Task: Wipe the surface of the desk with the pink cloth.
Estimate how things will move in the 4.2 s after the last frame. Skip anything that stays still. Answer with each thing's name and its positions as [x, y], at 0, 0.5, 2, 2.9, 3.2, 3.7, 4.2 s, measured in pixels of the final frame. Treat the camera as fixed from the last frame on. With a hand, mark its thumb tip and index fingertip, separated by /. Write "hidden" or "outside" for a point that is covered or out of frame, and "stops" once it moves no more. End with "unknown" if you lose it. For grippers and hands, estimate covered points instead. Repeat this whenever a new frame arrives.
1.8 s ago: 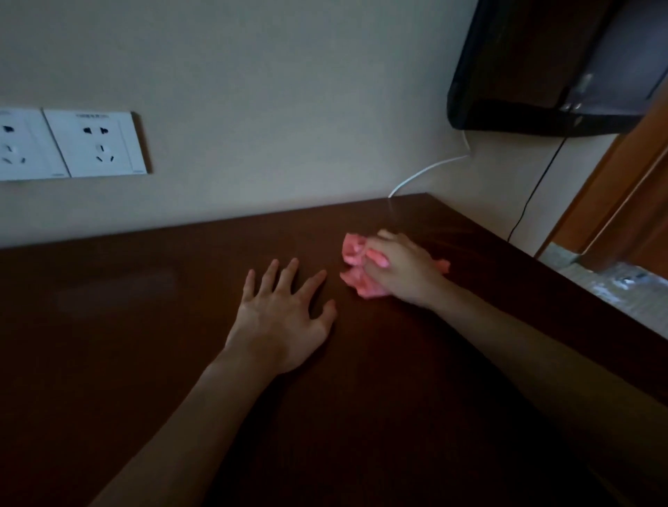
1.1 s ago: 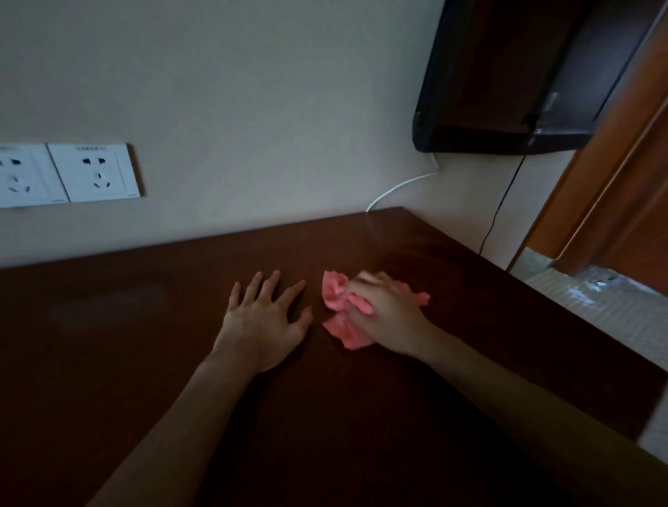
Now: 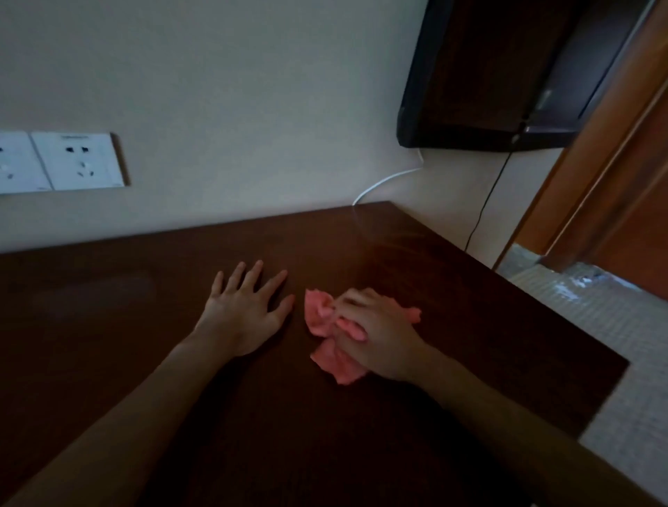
pink cloth: [347, 333] [336, 217] [354, 302] [339, 252] [351, 365] [328, 225] [349, 347]
right hand: [334, 329]/[326, 319] [324, 213]/[327, 217] [341, 302]/[341, 300] [322, 247]/[323, 241] [337, 362]/[330, 352] [315, 220]/[317, 219] [337, 343]/[328, 331]

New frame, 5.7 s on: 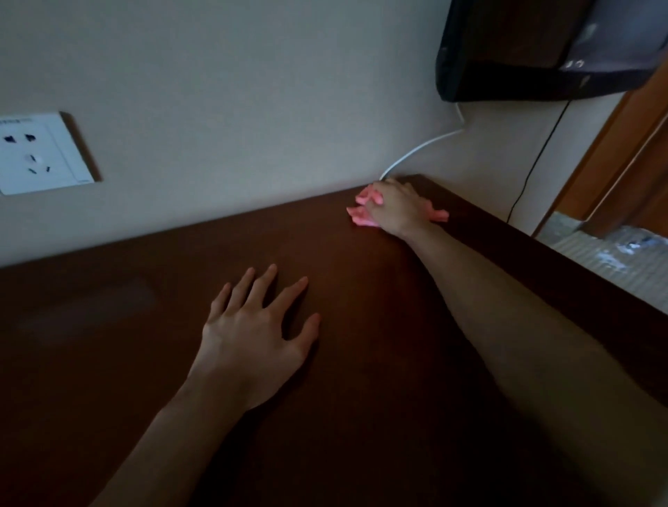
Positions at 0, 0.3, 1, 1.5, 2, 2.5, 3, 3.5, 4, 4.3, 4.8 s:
pink cloth: [385, 208] [392, 234] outside outside outside outside [627, 500] [652, 400] [566, 407] [551, 357] [475, 383]
left hand: [319, 313]/[307, 269] [322, 316]/[309, 276] outside/[419, 425] stops
right hand: [366, 201]/[369, 198] [373, 228]/[375, 219] outside/[519, 502] outside/[598, 480] outside [607, 416]/[623, 384] [622, 506]/[563, 439] [593, 377]/[605, 360] [505, 409]/[510, 369] [499, 348]/[505, 324] [461, 376]/[445, 360]

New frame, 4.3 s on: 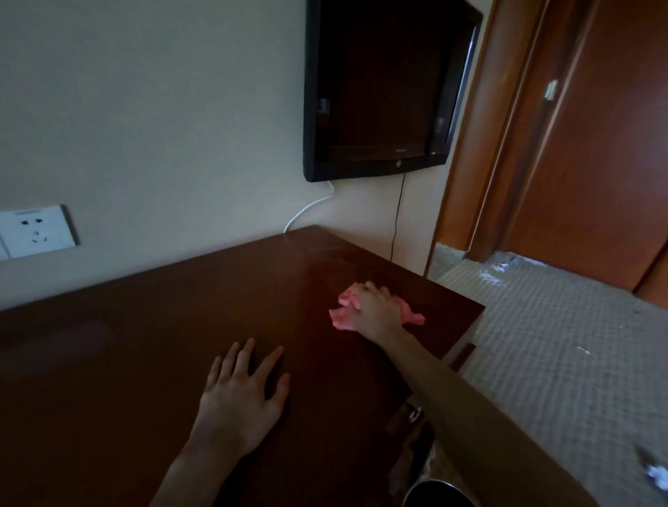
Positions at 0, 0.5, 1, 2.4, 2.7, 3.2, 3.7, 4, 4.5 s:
pink cloth: [365, 308] [323, 326] [326, 318] [313, 242] [301, 233] [318, 235] [310, 269] [323, 240] [303, 267]
left hand: [288, 370]/[281, 337] [290, 371]/[282, 338] [292, 371]/[284, 341] [277, 279]/[267, 261] stops
right hand: [337, 307]/[345, 297] [312, 320]/[309, 319] [306, 317]/[310, 309] [294, 241]/[298, 239] [279, 234]/[293, 240] [305, 235]/[306, 239] [300, 266]/[300, 268] [305, 239]/[308, 241] [294, 263]/[293, 264]

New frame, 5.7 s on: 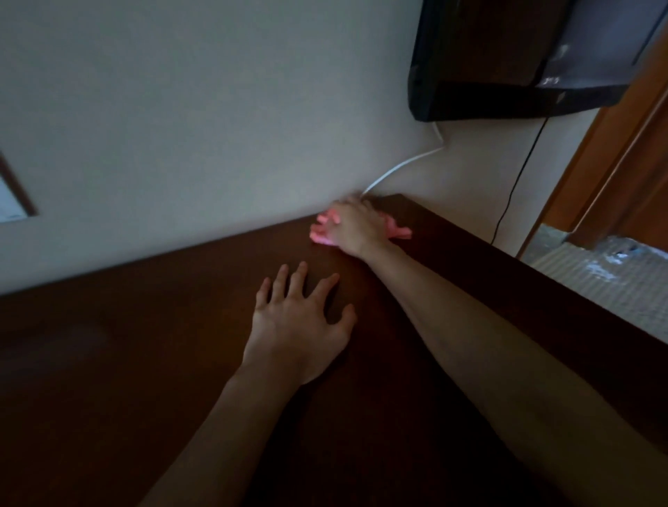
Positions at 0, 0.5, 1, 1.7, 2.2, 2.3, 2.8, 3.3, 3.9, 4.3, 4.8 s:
pink cloth: [351, 228] [394, 214] [412, 228] [410, 236] [376, 269] [400, 262] [399, 272] [607, 460] outside outside outside
left hand: [354, 303]/[338, 267] [353, 302]/[338, 264] [355, 301]/[338, 264] [356, 303]/[339, 266] [356, 304]/[340, 268] [356, 303]/[339, 267] [356, 307]/[333, 268] outside/[446, 427] outside/[441, 433] stops
right hand: [316, 226]/[331, 223] [358, 218]/[380, 219] [394, 228]/[397, 236] [390, 234]/[392, 227] [363, 270]/[356, 266] [388, 259]/[381, 256] [367, 275]/[373, 265] [574, 452]/[537, 423] outside/[611, 472] outside outside/[624, 449]

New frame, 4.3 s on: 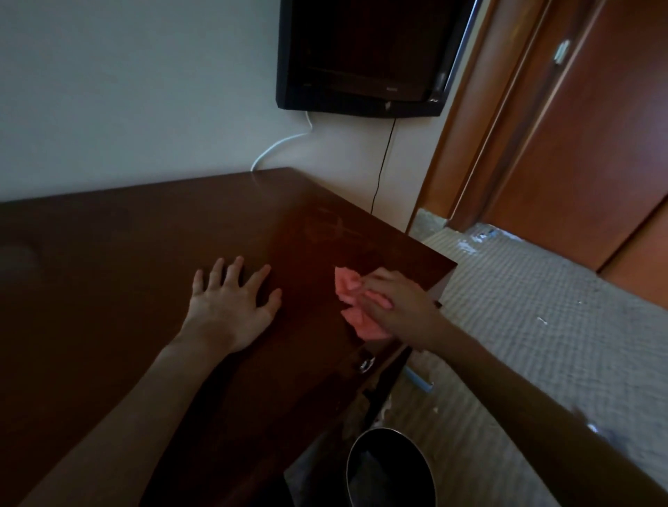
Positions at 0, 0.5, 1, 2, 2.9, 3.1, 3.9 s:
pink cloth: [371, 302] [385, 279] [392, 280] [321, 281] [336, 202] [295, 221] [292, 215]
left hand: [281, 289]/[267, 261] [281, 290]/[269, 261] [281, 290]/[268, 259] [279, 287]/[269, 258] [265, 239]/[255, 219] stops
right hand: [358, 298]/[351, 292] [365, 273]/[362, 269] [375, 270]/[373, 271] [305, 281]/[304, 281] [307, 200]/[314, 195] [276, 223]/[277, 218] [285, 212]/[281, 213]

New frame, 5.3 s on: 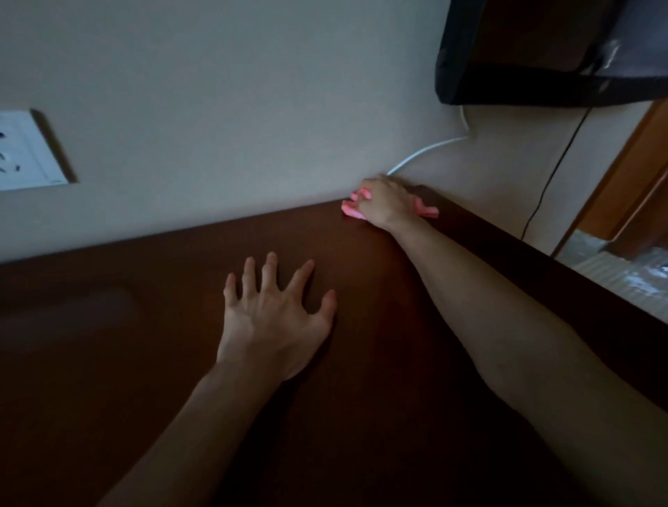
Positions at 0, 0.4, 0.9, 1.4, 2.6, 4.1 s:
pink cloth: [380, 204] [408, 375] outside [362, 284] [309, 220] [240, 232]
left hand: [335, 291]/[311, 255] [370, 360]/[320, 328] outside [278, 348]/[256, 293] [275, 348]/[256, 291] [182, 324]/[177, 275]
right hand: [346, 204]/[362, 203] [386, 376]/[379, 372] outside/[449, 498] [340, 277]/[331, 271] [283, 214]/[290, 213] [212, 224]/[211, 221]

